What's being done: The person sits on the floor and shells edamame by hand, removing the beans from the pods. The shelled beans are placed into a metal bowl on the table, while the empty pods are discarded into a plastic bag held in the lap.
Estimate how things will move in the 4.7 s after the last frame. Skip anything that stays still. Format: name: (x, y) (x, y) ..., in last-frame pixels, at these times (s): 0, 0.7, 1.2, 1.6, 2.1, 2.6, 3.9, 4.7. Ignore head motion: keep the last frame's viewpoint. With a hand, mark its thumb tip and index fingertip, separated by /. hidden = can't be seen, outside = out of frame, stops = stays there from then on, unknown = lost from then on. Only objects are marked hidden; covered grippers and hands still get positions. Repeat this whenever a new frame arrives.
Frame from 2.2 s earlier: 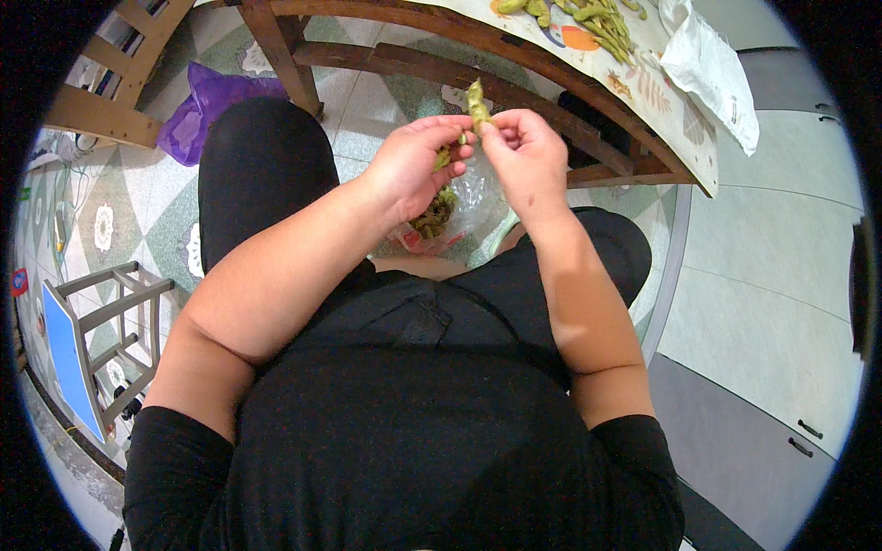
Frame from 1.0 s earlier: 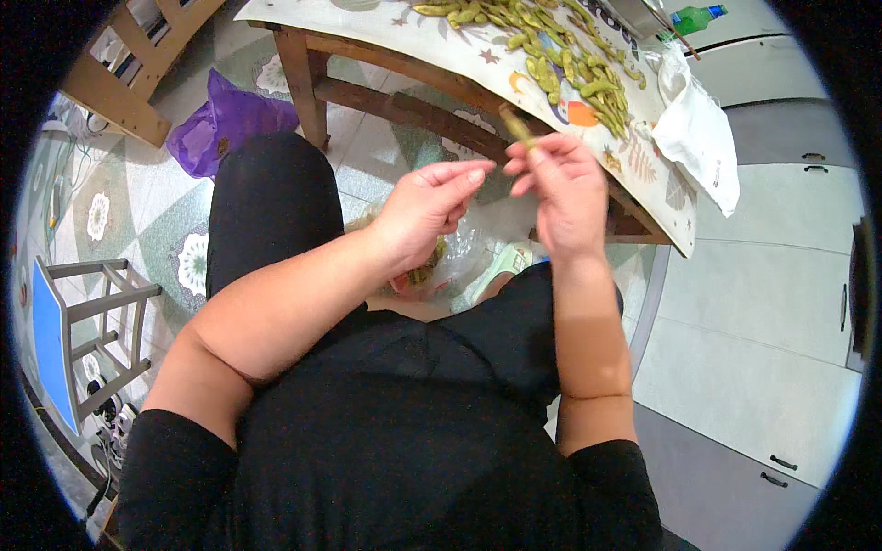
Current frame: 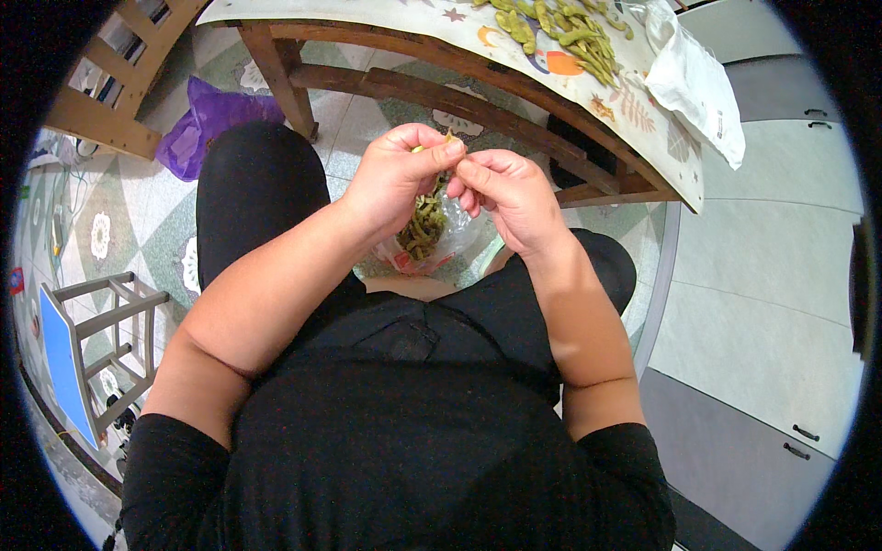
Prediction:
green edamame pod: (451, 143) (439, 157) (441, 149) (451, 131) (445, 131) (443, 142) (444, 148) (462, 142)
handful of shelled edamame beans: (419, 150) (410, 181) (424, 180) (432, 183) stops
left hand: (453, 141)/(447, 151) (430, 137)/(416, 156) (434, 139)/(438, 145) (446, 142)/(450, 147) (443, 137)/(439, 150) (435, 142)/(438, 144) (445, 155)/(452, 151) (440, 147)/(450, 145)
right hand: (465, 167)/(456, 175) (451, 155)/(440, 163) (447, 154)/(444, 162) (463, 146)/(454, 146) (463, 151)/(458, 159) (457, 145)/(455, 155) (460, 147)/(462, 127) (457, 159)/(464, 129)

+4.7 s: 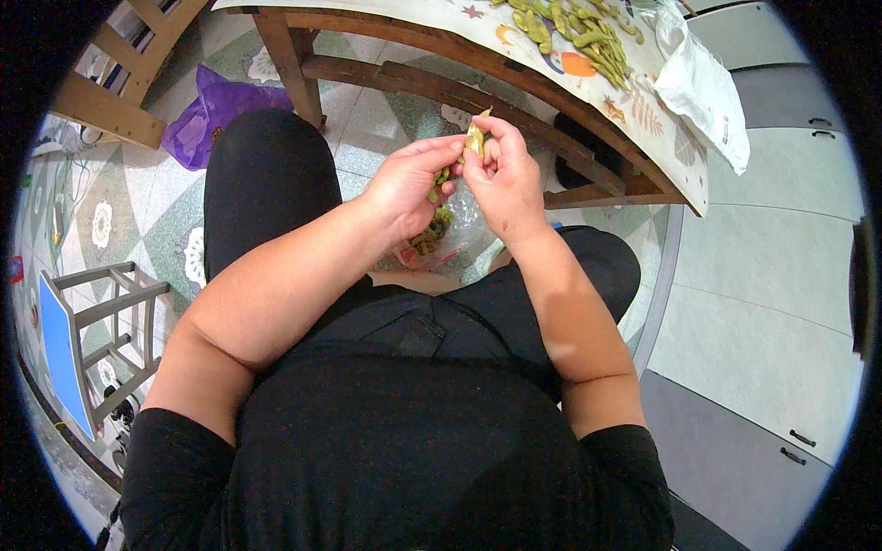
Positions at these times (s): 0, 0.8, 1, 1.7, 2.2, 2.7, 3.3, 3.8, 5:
handful of shelled edamame beans: (440, 182) (444, 151) (456, 155) (461, 158) (379, 104) (382, 129) stops
clear plastic bag of empty pods: (441, 234) (441, 234) (441, 234) (441, 234) (441, 234) (428, 198) (426, 212) (429, 209) (433, 209)
left hand: (453, 142)/(464, 140) (469, 144)/(472, 128) (485, 161)/(486, 140) (475, 155)/(486, 150) (397, 76)/(406, 92) (395, 100)/(404, 116) stops
right hand: (470, 154)/(479, 125) (493, 140)/(487, 146) (494, 144)/(482, 152) (492, 152)/(483, 153) (450, 189)/(452, 185) (378, 268)/(370, 264) (385, 284)/(382, 281) (406, 247)/(400, 238) (428, 244)/(428, 249)

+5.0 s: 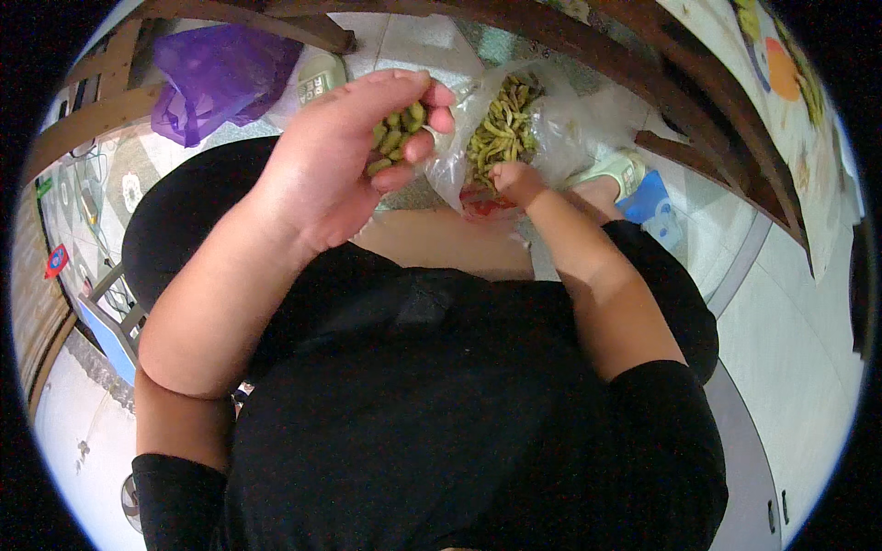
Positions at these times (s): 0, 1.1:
handful of shelled edamame beans: (395, 135) (412, 121)
left hand: (415, 74)/(440, 101) (426, 64)/(456, 88)
right hand: (498, 177)/(498, 181) (507, 134)/(508, 146)

